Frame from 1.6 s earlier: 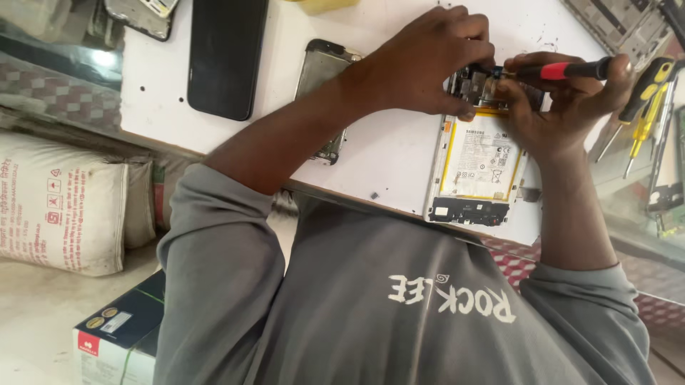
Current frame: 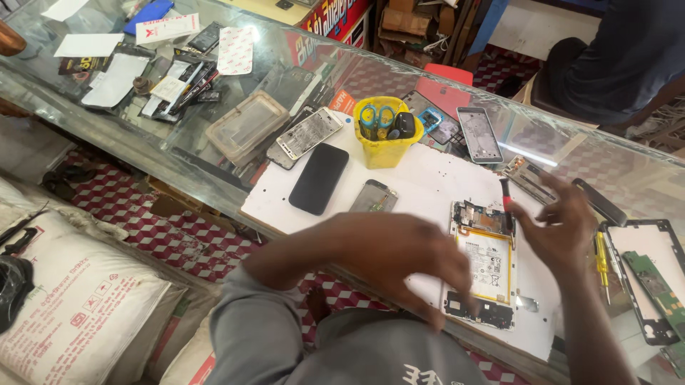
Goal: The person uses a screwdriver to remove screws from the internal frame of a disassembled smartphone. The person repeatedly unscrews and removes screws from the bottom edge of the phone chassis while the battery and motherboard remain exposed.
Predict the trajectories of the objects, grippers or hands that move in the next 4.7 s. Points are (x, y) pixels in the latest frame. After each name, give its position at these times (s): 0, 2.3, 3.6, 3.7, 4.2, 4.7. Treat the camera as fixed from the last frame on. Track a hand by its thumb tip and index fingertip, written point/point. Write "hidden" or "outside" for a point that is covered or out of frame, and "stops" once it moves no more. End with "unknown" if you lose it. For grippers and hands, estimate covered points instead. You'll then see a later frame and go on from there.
red and black screwdriver: (507, 203) (515, 205) (521, 202) (526, 203) (550, 222) (536, 220)
opened Samsung phone with exposed battery: (483, 264) (483, 264) (484, 269) (485, 268) (473, 230) (472, 214)
left hand: (427, 326)/(459, 308) (365, 384)/(377, 370) (463, 268)/(477, 232) (462, 268)/(477, 231) (453, 228)/(460, 199) (452, 208)/(458, 202)
right hand: (511, 205)/(545, 173) outside (493, 222)/(532, 182) (499, 222)/(533, 189) (524, 245)/(571, 214) (511, 250)/(554, 216)

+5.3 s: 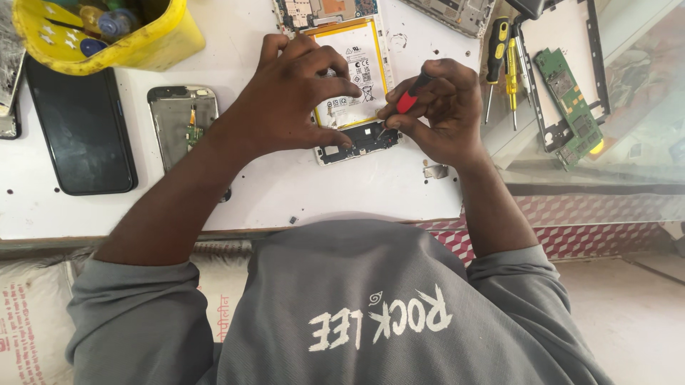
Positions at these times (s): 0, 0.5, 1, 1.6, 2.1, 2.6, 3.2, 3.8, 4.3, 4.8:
red and black screwdriver: (407, 102) (408, 99) (391, 119) (394, 117) (395, 120) (391, 123) (380, 128) (388, 120) (400, 101) (394, 112)
right hand: (393, 120)/(430, 66) (395, 119)/(434, 61) (393, 137)/(417, 104) (387, 129)/(427, 98) (382, 141)/(427, 103) (388, 135)/(426, 109) (372, 150)/(400, 119) (385, 133)/(423, 106) (399, 114)/(445, 71) (395, 126)/(437, 90)

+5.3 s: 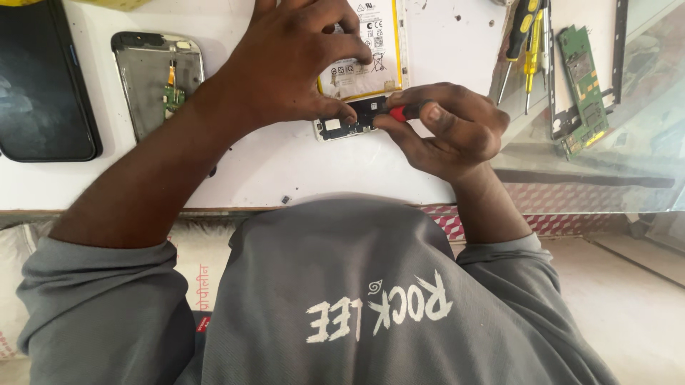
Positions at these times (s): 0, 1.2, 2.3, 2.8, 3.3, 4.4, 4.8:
red and black screwdriver: (399, 112) (402, 112) (406, 113) (401, 111) (400, 111) (416, 102) (461, 82)
left hand: (347, 122)/(361, 60) (350, 126)/(361, 64) (349, 123)/(362, 63) (348, 122)/(360, 66) (349, 124)/(362, 68) (348, 129)/(362, 73) (350, 136)/(368, 82)
right hand: (371, 125)/(428, 104) (395, 127)/(438, 101) (392, 124)/(441, 95) (383, 126)/(431, 97) (380, 127)/(429, 98) (396, 119)/(460, 82) (423, 100)/(520, 59)

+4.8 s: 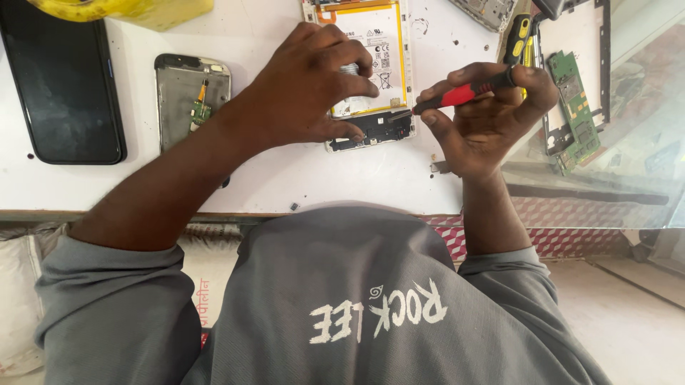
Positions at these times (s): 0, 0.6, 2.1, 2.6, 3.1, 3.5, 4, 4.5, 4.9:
red and black screwdriver: (458, 96) (471, 97) (473, 90) (468, 94) (462, 98) (434, 118) (443, 124) (463, 175) (471, 175)
opened Samsung phone with exposed battery: (361, 58) (393, 86) stops
left hand: (355, 145)/(373, 95) (378, 159)/(389, 117) unknown
right hand: (423, 113)/(511, 76) (437, 111)/(531, 71) (440, 103)/(538, 66) (434, 107)/(529, 67) (431, 113)/(521, 70) (420, 132)/(471, 84) (427, 140)/(485, 94) (442, 178)/(508, 171) (452, 176)/(521, 176)

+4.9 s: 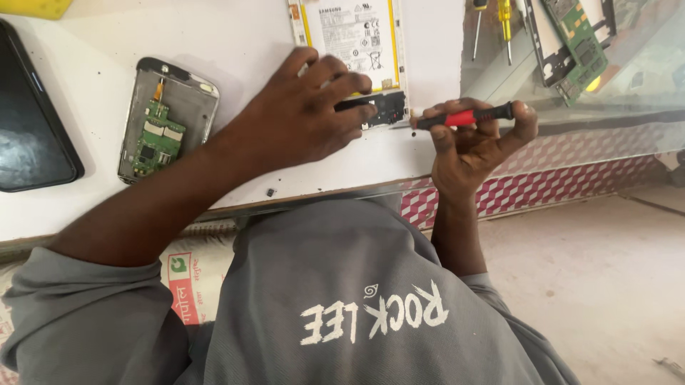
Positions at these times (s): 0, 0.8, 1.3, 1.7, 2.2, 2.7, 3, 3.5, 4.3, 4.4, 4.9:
red and black screwdriver: (460, 118) (459, 116) (420, 116) (435, 114) (423, 127) (434, 124) (422, 130) (431, 119) (472, 107) (457, 111) (444, 121)
right hand: (440, 123)/(515, 107) (432, 121)/(508, 112) (402, 113)/(451, 106) (425, 116)/(482, 102) (411, 126)/(455, 117) (412, 119)/(470, 124) (409, 127)/(460, 132) (408, 127)/(470, 124) (455, 108)/(528, 98) (449, 111)/(518, 104) (431, 122)/(494, 121)

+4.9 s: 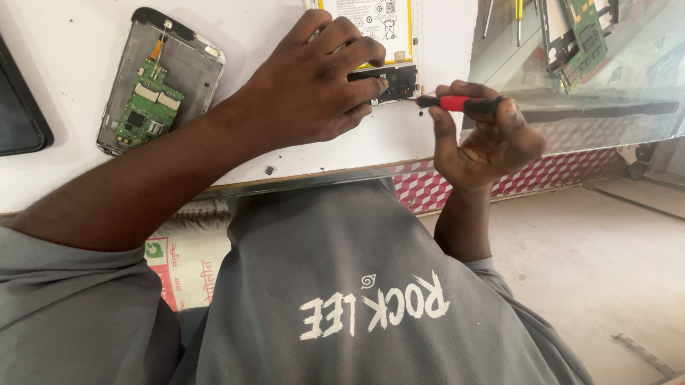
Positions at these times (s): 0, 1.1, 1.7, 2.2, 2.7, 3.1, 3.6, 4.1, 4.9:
red and black screwdriver: (454, 104) (455, 106) (452, 105) (451, 106) (431, 107) (432, 107) (433, 107) (437, 94) (433, 87)
opened Samsung phone with exposed battery: (367, 20) (370, 25) (371, 26) (370, 26) (372, 32) (374, 28) (375, 28) (375, 31) (377, 34)
right hand: (438, 105)/(508, 105) (438, 115)/(512, 111) (437, 112)/(510, 109) (437, 113)/(510, 109) (422, 110)/(477, 105) (422, 129)/(478, 111) (428, 113)/(487, 100) (408, 112)/(494, 88) (412, 104)/(487, 67)

